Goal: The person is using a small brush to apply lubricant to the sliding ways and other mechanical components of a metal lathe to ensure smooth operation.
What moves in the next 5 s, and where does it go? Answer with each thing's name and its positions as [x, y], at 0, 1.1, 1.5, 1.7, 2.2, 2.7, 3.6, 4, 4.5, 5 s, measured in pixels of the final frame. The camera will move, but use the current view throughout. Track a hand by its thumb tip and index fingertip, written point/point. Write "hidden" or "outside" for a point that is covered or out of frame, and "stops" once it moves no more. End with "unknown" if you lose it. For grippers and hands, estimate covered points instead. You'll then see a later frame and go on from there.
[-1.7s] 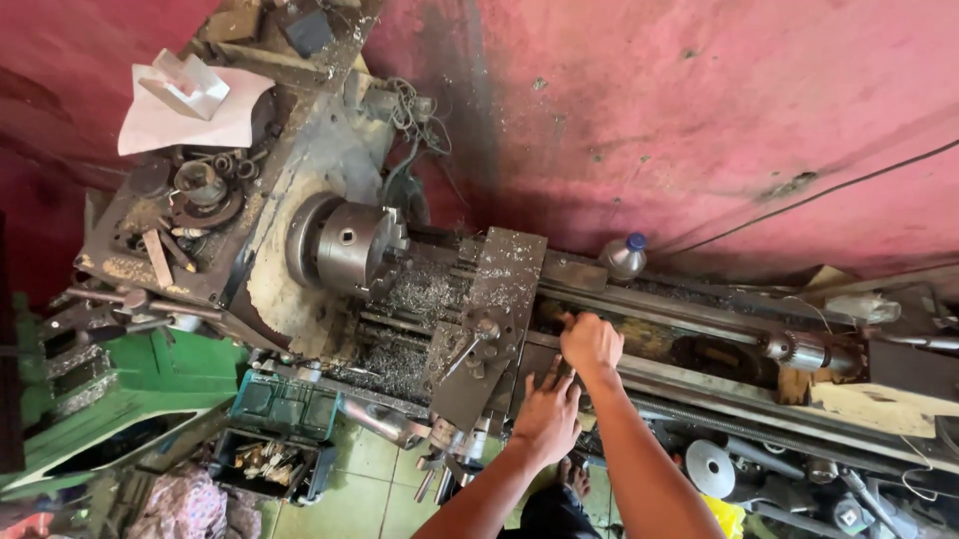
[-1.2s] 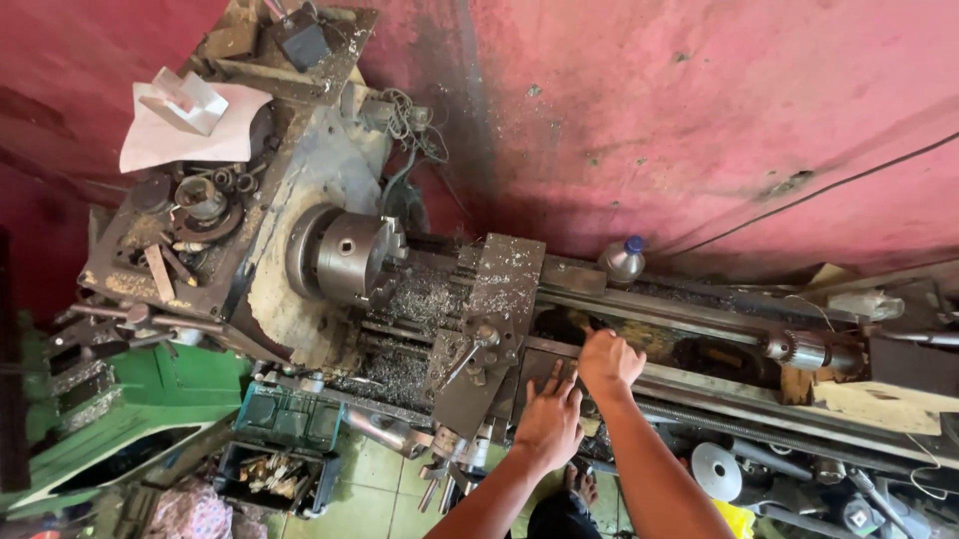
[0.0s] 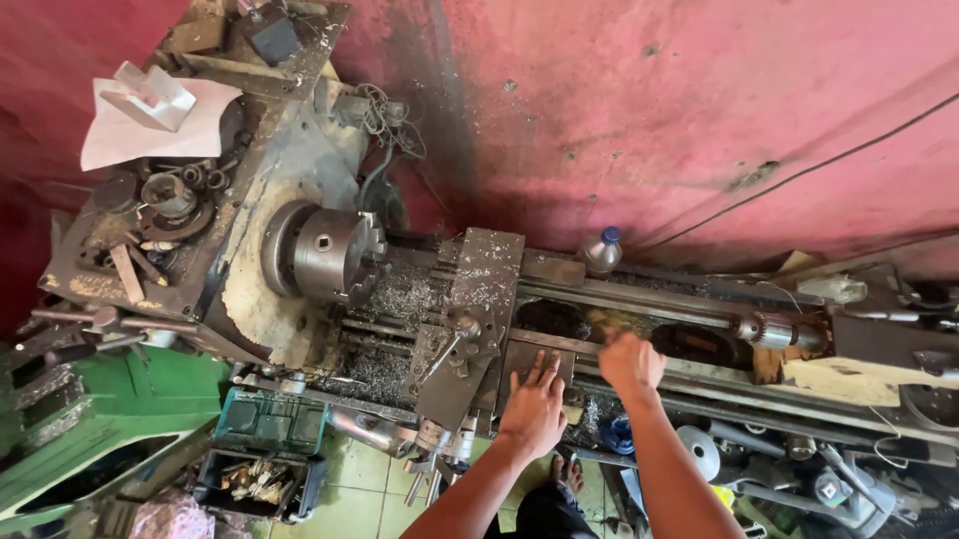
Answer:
small wooden brush with red tip: [611, 335] [640, 336] [630, 335] [610, 330] [641, 329] [674, 328] [692, 346] [642, 331] [623, 364] [642, 341]
left hand: [567, 417]/[560, 380] [568, 412]/[562, 374] [584, 382]/[573, 376] [584, 405]/[569, 390] [582, 423]/[574, 405] [582, 429]/[572, 412] [586, 433]/[578, 390] [585, 414]/[581, 406] [569, 444]/[567, 430] [570, 458]/[575, 439]
right hand: [610, 345]/[610, 358] [630, 339]/[640, 363] [630, 345]/[638, 355] [623, 344]/[628, 350] [637, 337]/[637, 341] [674, 339]/[684, 345] [687, 367]/[697, 377] [667, 343]/[651, 350] [643, 358]/[642, 390] [640, 337]/[650, 341]

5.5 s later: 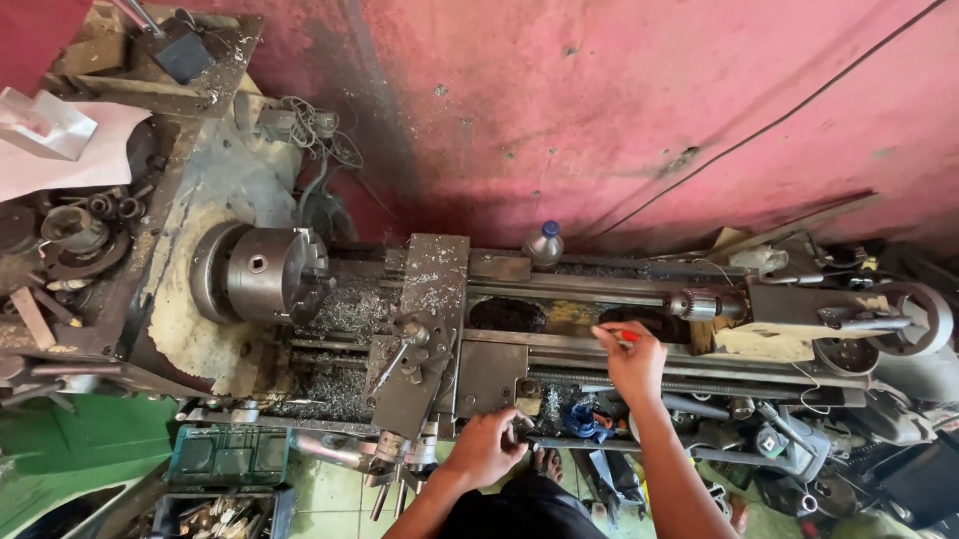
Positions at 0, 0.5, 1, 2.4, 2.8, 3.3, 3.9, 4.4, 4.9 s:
small wooden brush with red tip: [607, 331] [586, 342] [544, 358] [565, 331] [568, 332] [571, 328] [563, 334] [590, 356] [593, 338]
left hand: [525, 449]/[530, 423] [535, 454]/[537, 432] [500, 460]/[506, 437] [500, 486]/[505, 465] [511, 441]/[510, 389] [536, 415]/[538, 383] [500, 455]/[503, 430] [495, 457]/[501, 437] [490, 452]/[490, 434]
right hand: [596, 331]/[599, 331] [581, 343]/[581, 340] [563, 368]/[547, 363] [559, 328]/[563, 328] [563, 329]/[565, 330] [575, 326]/[572, 329] [561, 328]/[561, 332] [576, 357]/[573, 351] [583, 343]/[582, 335]

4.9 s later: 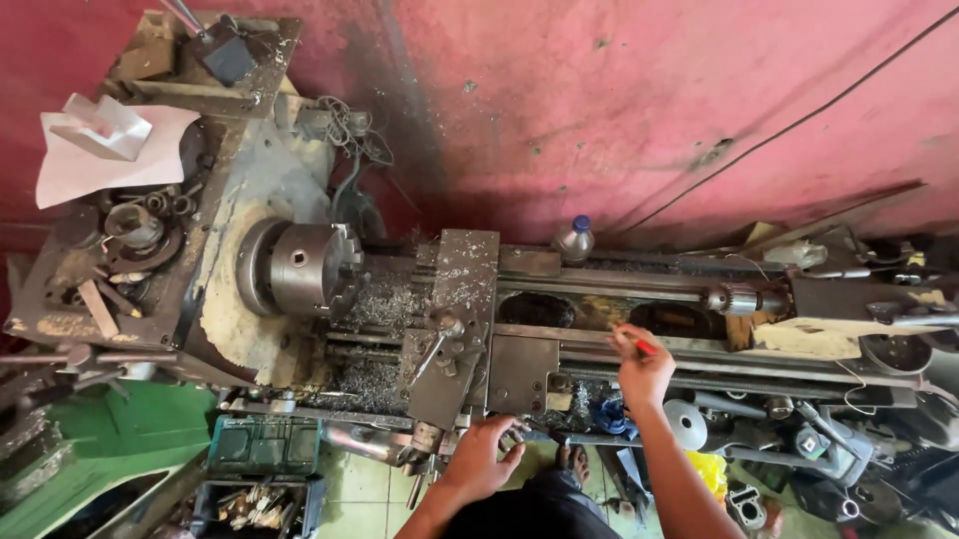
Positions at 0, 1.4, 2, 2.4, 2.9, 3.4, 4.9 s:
small wooden brush with red tip: [626, 334] [630, 338] [617, 339] [620, 376] [691, 389] [622, 365] [666, 348]
left hand: [523, 446]/[522, 428] [531, 450]/[540, 440] [519, 455]/[529, 438] [525, 458]/[531, 440] [528, 463]/[534, 448] [533, 470]/[541, 456] [615, 402]/[571, 360]
right hand: [616, 338]/[615, 331] [639, 359]/[625, 337] [624, 332]/[621, 330] [620, 373]/[617, 372] [695, 382]/[697, 381] [626, 366]/[627, 365] [665, 337]/[681, 345]

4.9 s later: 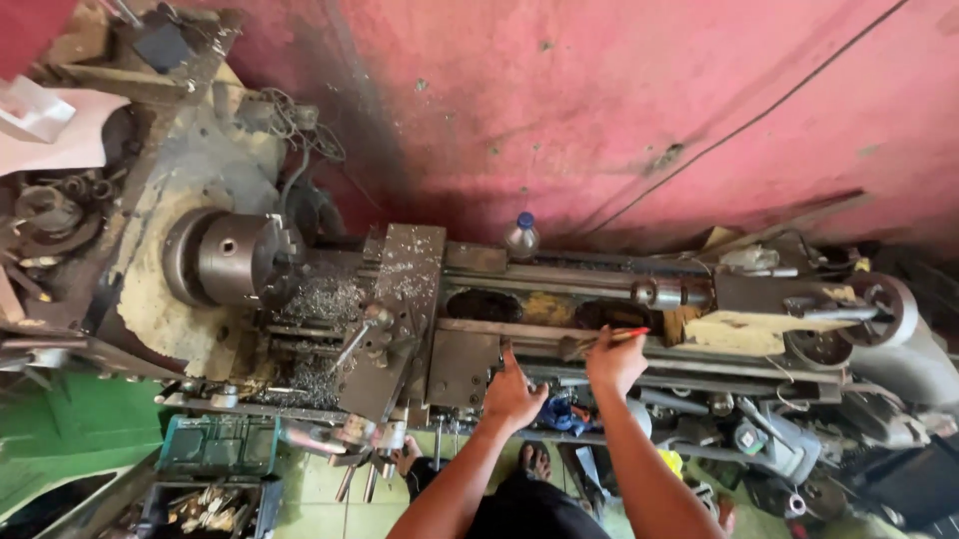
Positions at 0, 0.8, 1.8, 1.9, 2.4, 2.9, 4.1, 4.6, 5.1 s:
small wooden brush with red tip: [607, 340] [636, 329] [681, 358] [679, 362] [629, 337] [628, 322] [552, 315] [580, 326] [558, 332]
left hand: [550, 391]/[510, 350] [555, 386]/[536, 345] [567, 396]/[539, 345] [557, 392]/[531, 344] [554, 379]/[546, 331] [556, 377]/[537, 332] [576, 436]/[583, 409] [500, 447]/[510, 419] [448, 455]/[453, 423]
right hand: [606, 329]/[622, 337] [611, 315]/[632, 333] [673, 346]/[676, 356] [678, 352]/[680, 361] [618, 330]/[633, 338] [606, 313]/[622, 319] [540, 313]/[546, 317] [571, 317]/[581, 319] [555, 324]/[563, 324]

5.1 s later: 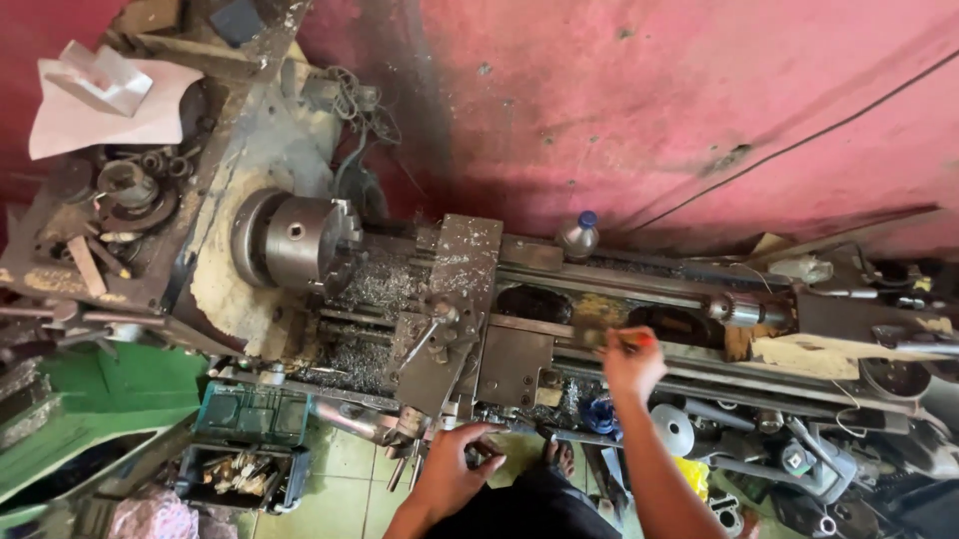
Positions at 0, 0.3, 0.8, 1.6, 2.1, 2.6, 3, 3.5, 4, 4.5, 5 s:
small wooden brush with red tip: [614, 343] [649, 334] [675, 303] [645, 305] [542, 309] [529, 298] [529, 291] [531, 296] [523, 298] [530, 305] [530, 307]
left hand: [503, 462]/[508, 430] [495, 461]/[499, 424] [513, 419]/[509, 404] [525, 418]/[506, 394] [511, 424]/[497, 401] [509, 431]/[504, 425] [512, 438]/[514, 431] [505, 448]/[509, 439] [503, 456]/[507, 444] stops
right hand: [611, 335]/[620, 335] [638, 323]/[646, 324] [672, 293]/[678, 303] [638, 294]/[644, 295] [532, 308]/[538, 313] [515, 295]/[524, 300] [519, 290]/[526, 294] [520, 292]/[527, 298] [510, 302]/[516, 305] [529, 312]/[524, 310] [520, 314]/[519, 316]

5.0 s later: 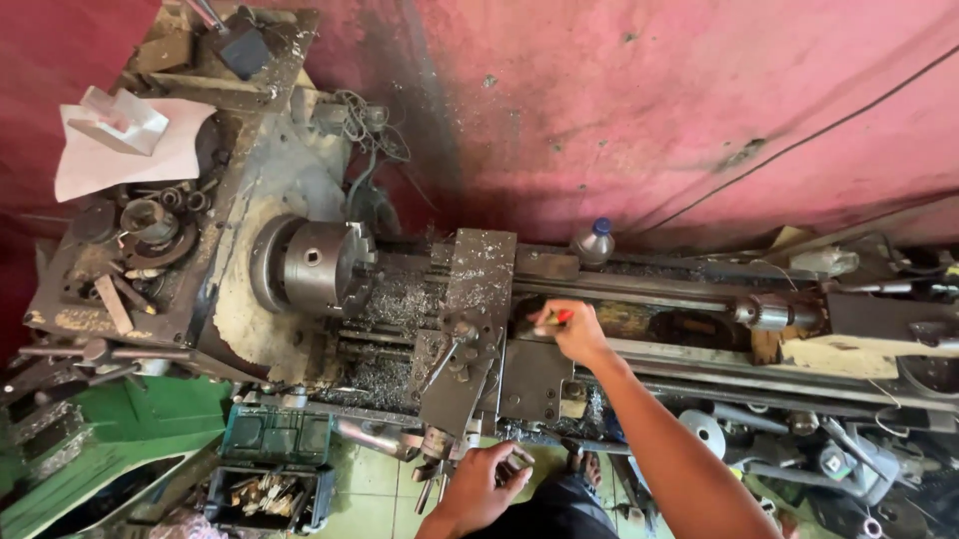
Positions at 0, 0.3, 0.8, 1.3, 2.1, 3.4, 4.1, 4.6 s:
small wooden brush with red tip: [548, 320] [585, 325] [553, 314] [550, 338] [552, 369] [534, 406] [554, 371] [552, 341]
left hand: [528, 476]/[533, 463] [530, 477]/[535, 466] [525, 473]/[529, 463] [532, 471]/[530, 465] [540, 485]/[536, 467] stops
right hand: [538, 328]/[538, 330] [586, 331]/[579, 329] [543, 318]/[547, 322] [539, 340]/[543, 339] [543, 367]/[550, 365] [528, 408]/[534, 412] [548, 370]/[554, 374] [545, 340]/[552, 341]

